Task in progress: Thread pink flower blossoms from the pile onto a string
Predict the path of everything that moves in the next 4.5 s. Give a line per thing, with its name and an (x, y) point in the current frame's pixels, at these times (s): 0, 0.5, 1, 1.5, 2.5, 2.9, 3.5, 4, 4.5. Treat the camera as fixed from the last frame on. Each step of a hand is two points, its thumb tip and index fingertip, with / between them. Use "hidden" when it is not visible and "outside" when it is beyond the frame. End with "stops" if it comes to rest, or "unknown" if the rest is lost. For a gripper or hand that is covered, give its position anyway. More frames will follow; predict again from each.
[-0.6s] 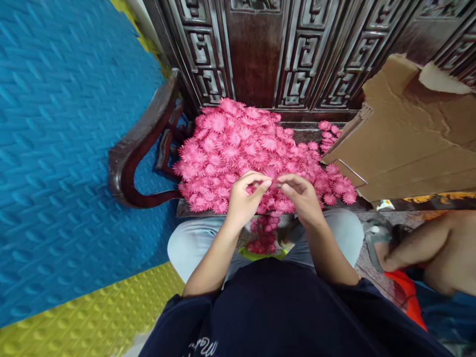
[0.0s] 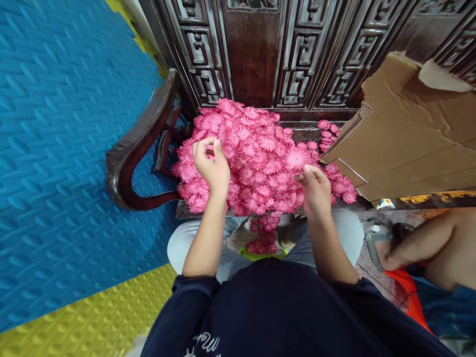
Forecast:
pink layered flower blossom: (297, 160) (283, 176) (281, 184) (278, 180) (288, 164) (285, 175) (281, 176) (288, 170) (316, 162)
pink flower blossom: hidden hidden hidden hidden hidden hidden hidden (275, 172) (219, 150)
left hand: (217, 142)/(218, 143) (285, 176)/(283, 175) (281, 181)/(278, 181) (278, 181)/(276, 185) (233, 136)/(231, 139) (284, 176)/(281, 176) (281, 179)/(277, 183) (268, 171)/(265, 180) (217, 149)/(219, 153)
right hand: (304, 168)/(303, 168) (288, 175)/(287, 174) (284, 182)/(286, 181) (280, 185)/(275, 180) (299, 171)/(297, 170) (285, 173)/(285, 171) (285, 183)/(286, 181) (298, 175)/(300, 178) (322, 166)/(323, 172)

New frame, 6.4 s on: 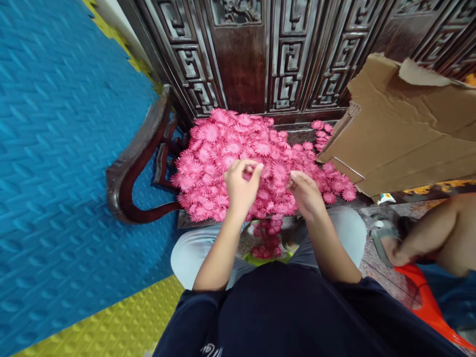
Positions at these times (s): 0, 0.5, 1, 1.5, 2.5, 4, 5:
left hand: (261, 164)/(259, 166) (282, 181)/(276, 184) (279, 182)/(273, 186) (272, 179)/(274, 184) (278, 177)/(277, 176) (281, 175)/(279, 176) (212, 142)/(212, 143)
right hand: (291, 174)/(291, 173) (283, 182)/(283, 182) (284, 180)/(284, 181) (284, 175)/(284, 178) (281, 177)/(283, 175) (284, 175)/(284, 174) (297, 169)/(296, 170)

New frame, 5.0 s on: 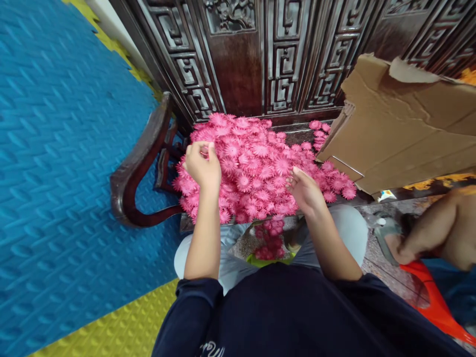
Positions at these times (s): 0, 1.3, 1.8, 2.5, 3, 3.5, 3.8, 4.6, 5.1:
pink layered flower blossom: (284, 176) (277, 182) (279, 183) (305, 162) (278, 179) (270, 177) (271, 177) (267, 185) (278, 170)
pink flower blossom: hidden hidden hidden (226, 165) (253, 168) hidden hidden hidden hidden
left hand: (211, 147)/(211, 148) (277, 179)/(276, 182) (271, 177)/(272, 183) (216, 162)/(220, 170) (248, 168)/(250, 172) (265, 180)/(270, 187) (271, 182)/(273, 183) (272, 188)/(267, 187) (223, 151)/(212, 144)
right hand: (294, 169)/(294, 170) (281, 182)/(280, 180) (287, 175)/(287, 178) (316, 165)/(315, 168) (286, 177)/(287, 182) (269, 184)/(272, 179) (272, 183)/(273, 181) (269, 189)/(271, 186) (283, 173)/(288, 183)

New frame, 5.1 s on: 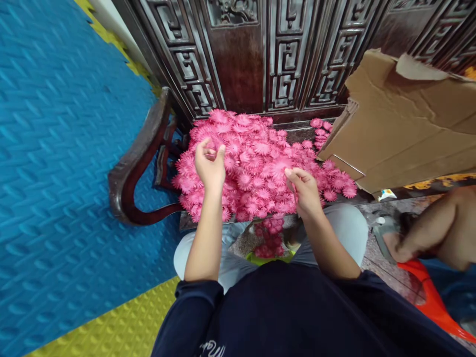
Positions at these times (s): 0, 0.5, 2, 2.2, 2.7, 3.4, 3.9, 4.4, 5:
pink layered flower blossom: (280, 169) (284, 172) (266, 181) (265, 183) (271, 185) (277, 187) (273, 188) stops
left hand: (223, 148)/(212, 141) (238, 151)/(238, 157) (259, 174)/(262, 177) (257, 174)/(260, 178) (268, 187)/(264, 180) (277, 188)/(276, 187) (273, 187)/(273, 189) stops
right hand: (286, 171)/(290, 182) (283, 169)/(279, 177) (272, 185)/(274, 183) (273, 186)/(273, 186) (273, 187)/(275, 185) (278, 189)/(279, 187) (273, 192)/(276, 189) stops

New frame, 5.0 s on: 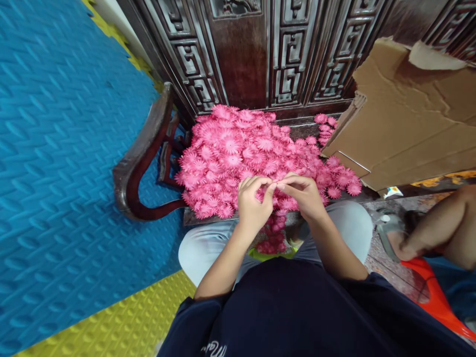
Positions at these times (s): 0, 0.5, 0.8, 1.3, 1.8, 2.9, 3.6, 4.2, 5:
pink layered flower blossom: (276, 184) (275, 183) (272, 182) (306, 163) (275, 165) (266, 176) (267, 175) (269, 175) (262, 174)
pink flower blossom: hidden hidden hidden (218, 168) (254, 174) hidden hidden hidden hidden
left hand: (275, 184)/(274, 187) (268, 181)/(267, 187) (258, 179)/(257, 186) (210, 171)/(210, 176) (246, 177)/(247, 180) (259, 182)/(258, 184) (261, 180)/(260, 182) (267, 179)/(260, 184) (262, 172)/(260, 175)
right hand: (278, 187)/(278, 185) (282, 181)/(284, 188) (279, 180)/(281, 189) (314, 165)/(313, 170) (287, 167)/(288, 168) (265, 184)/(274, 176) (269, 182)/(278, 170) (270, 179)/(274, 169) (263, 176)/(264, 172)

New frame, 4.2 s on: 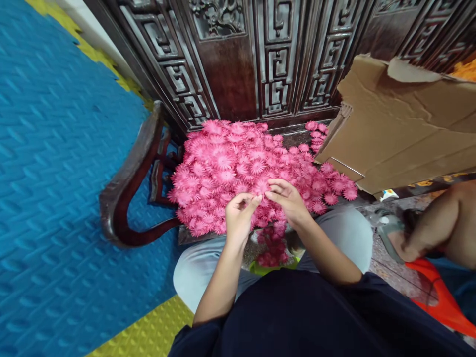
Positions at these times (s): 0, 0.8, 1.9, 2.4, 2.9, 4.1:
pink layered flower blossom: (263, 190) (256, 191) (254, 153) hidden hidden hidden
pink layered flower blossom: hidden hidden hidden hidden (263, 128) (267, 192)
left hand: (261, 195)/(255, 200) (255, 190)/(253, 192) (222, 171)/(214, 168) (238, 180)/(235, 174) (226, 177)/(227, 172) (258, 188)/(258, 185)
right hand: (264, 195)/(268, 183) (257, 193)/(257, 188) (256, 157)/(255, 152) (276, 127)/(274, 129) (262, 131)/(261, 127) (266, 201)/(267, 193)

